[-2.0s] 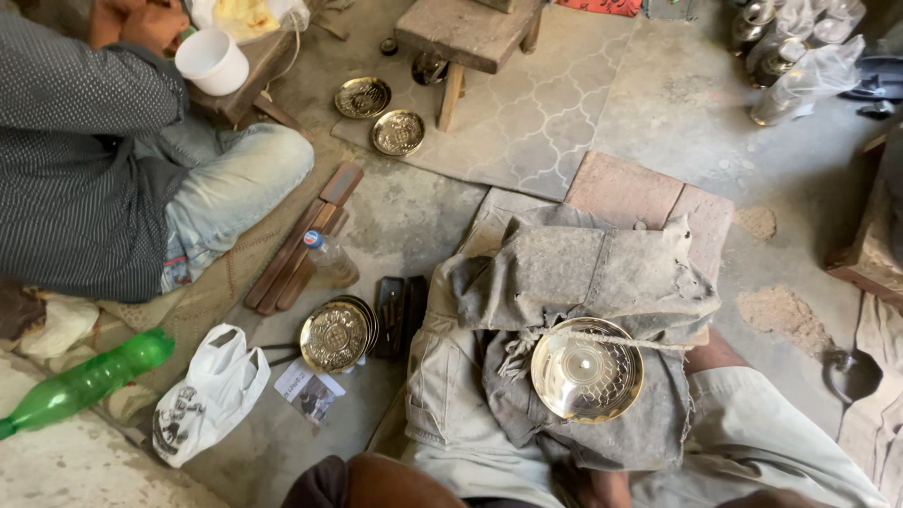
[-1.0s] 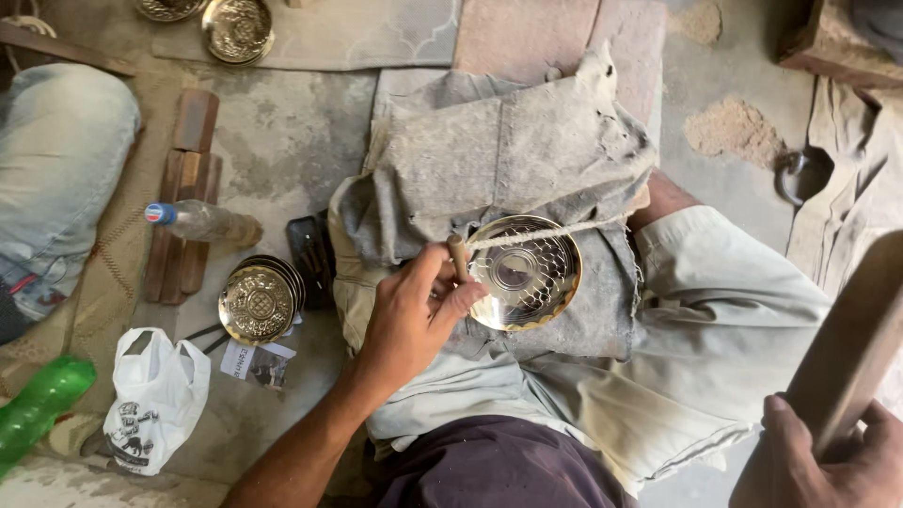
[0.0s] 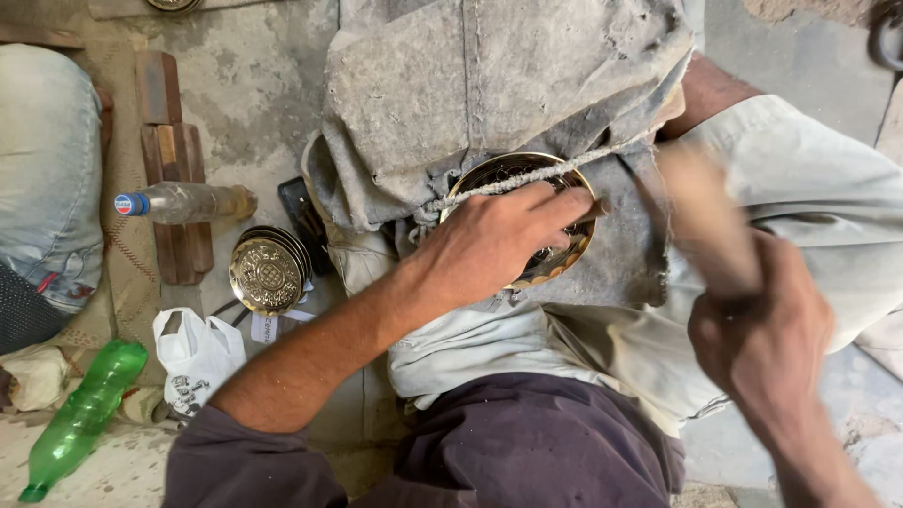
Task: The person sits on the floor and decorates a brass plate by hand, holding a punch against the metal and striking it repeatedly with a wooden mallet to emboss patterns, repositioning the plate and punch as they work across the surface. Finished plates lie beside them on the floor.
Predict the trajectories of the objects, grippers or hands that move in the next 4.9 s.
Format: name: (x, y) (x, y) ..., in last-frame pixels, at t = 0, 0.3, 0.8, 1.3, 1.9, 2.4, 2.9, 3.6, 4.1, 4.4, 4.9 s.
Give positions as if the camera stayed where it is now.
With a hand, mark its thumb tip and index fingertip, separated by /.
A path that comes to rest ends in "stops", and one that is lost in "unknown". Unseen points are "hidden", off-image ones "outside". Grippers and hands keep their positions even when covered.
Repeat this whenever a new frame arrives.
wooden mallet: (714, 230) (638, 155) (689, 136) (706, 295) (745, 325) (638, 181) (636, 207) (739, 347) (709, 316) (738, 247) (620, 160)
metal punch: (587, 213) (510, 203) (533, 198) (621, 245) (613, 244) (521, 204) (563, 235) (623, 280) (607, 266) (596, 227) (515, 197)
brass plate with honeycomb pattern: (519, 222) (523, 220) (526, 219) (523, 216) (526, 218) (526, 223) (527, 241) (524, 219) stops
left hand: (565, 240)/(585, 200) (533, 224)/(510, 201) (548, 224)/(527, 190) (585, 238)/(618, 230) (569, 245)/(595, 233) (535, 227)/(521, 196) (536, 224)/(523, 197) (580, 257)/(604, 260) (570, 250)/(588, 253) (556, 232)/(576, 223) (511, 225)/(500, 196)
right hand: (721, 283)/(748, 250) (709, 203)/(707, 156) (696, 198)/(684, 144) (698, 343)/(737, 313) (693, 338)/(701, 321) (680, 234)/(667, 204) (685, 249)/(678, 208) (684, 373)/(729, 363) (670, 353)/(712, 333) (698, 309)/(731, 281) (702, 174)/(675, 133)

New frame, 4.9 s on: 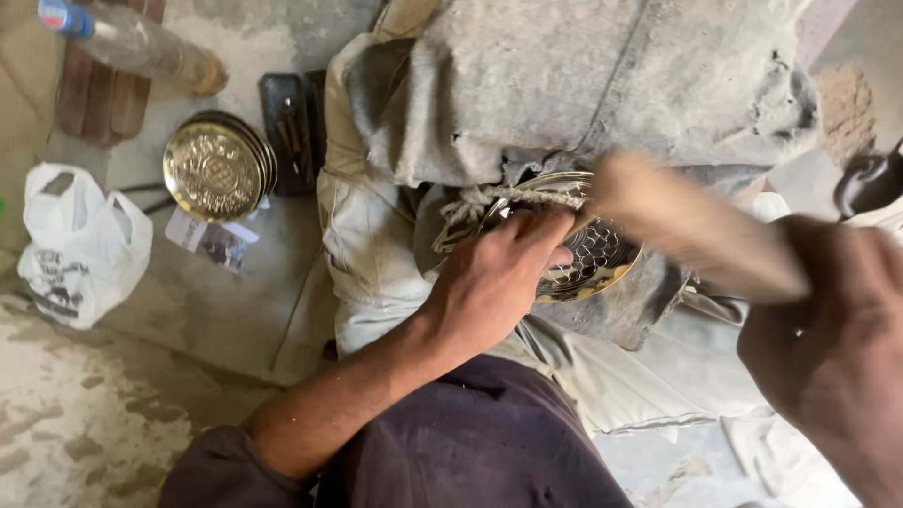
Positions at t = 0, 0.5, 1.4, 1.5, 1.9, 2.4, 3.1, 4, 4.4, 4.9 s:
wooden mallet: (703, 233) (674, 157) (727, 177) (700, 198) (784, 191) (682, 179) (747, 150) (753, 276) (662, 214) (726, 188)
metal punch: (580, 222) (506, 227) (556, 220) (552, 216) (583, 225) (553, 222) (559, 220) (643, 248) (558, 235) (582, 223)
brass plate with honeycomb pattern: (562, 236) (557, 234) (567, 237) (569, 237) (570, 233) (567, 232) (574, 229) (573, 230) (576, 237) (583, 230)
left hand: (562, 248)/(565, 215) (532, 252)/(508, 237) (554, 252)/(541, 221) (553, 252)/(539, 223) (588, 258)/(578, 222) (573, 253)/(550, 234) (586, 248)/(561, 232) (611, 274)/(624, 246) (581, 250)/(556, 232) (602, 253)/(580, 234)
right hand: (777, 280)/(773, 234) (747, 220)/(729, 179) (744, 260)/(753, 225) (741, 264)/(751, 230) (770, 281)/(782, 249) (699, 210)/(699, 171) (773, 236)/(797, 205) (782, 327)/(805, 296) (784, 245)/(769, 202) (798, 233)/(794, 190)

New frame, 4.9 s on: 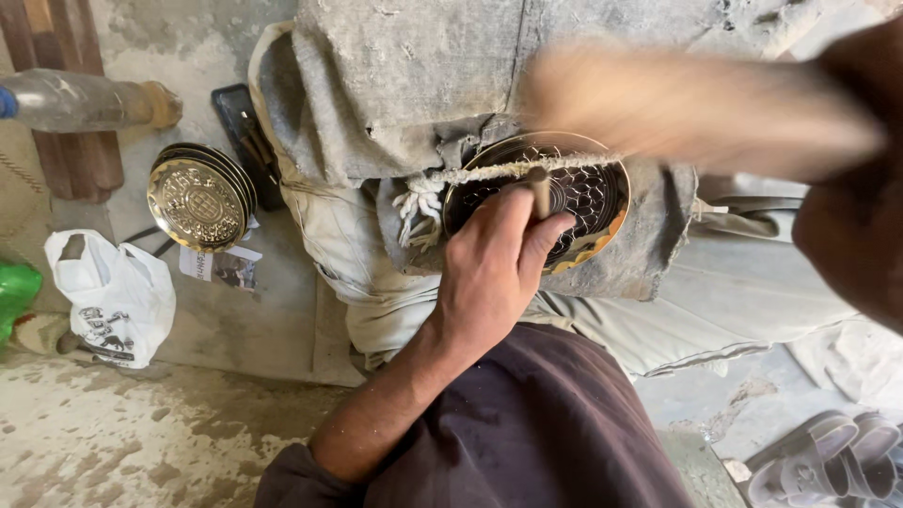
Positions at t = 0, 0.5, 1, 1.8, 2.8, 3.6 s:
wooden mallet: (705, 113) (759, 263) (627, 176) (833, 166) (697, 270) (737, 261)
metal punch: (539, 193) (624, 220) (510, 218) (587, 188) (470, 227) (356, 251)
brass plate with honeycomb pattern: (538, 205) (542, 199) (528, 218) (537, 199) (504, 255) (511, 282)
left hand: (568, 223)/(540, 206) (592, 233)/(593, 217) (536, 230)/(511, 215) (566, 227)/(560, 200) (490, 248)/(461, 232) (403, 285)/(380, 260)
right hand: (804, 150)/(790, 98) (793, 304)/(810, 284) (762, 182)/(766, 144) (785, 249)/(788, 215) (698, 270)/(700, 227) (662, 279)/(707, 244)

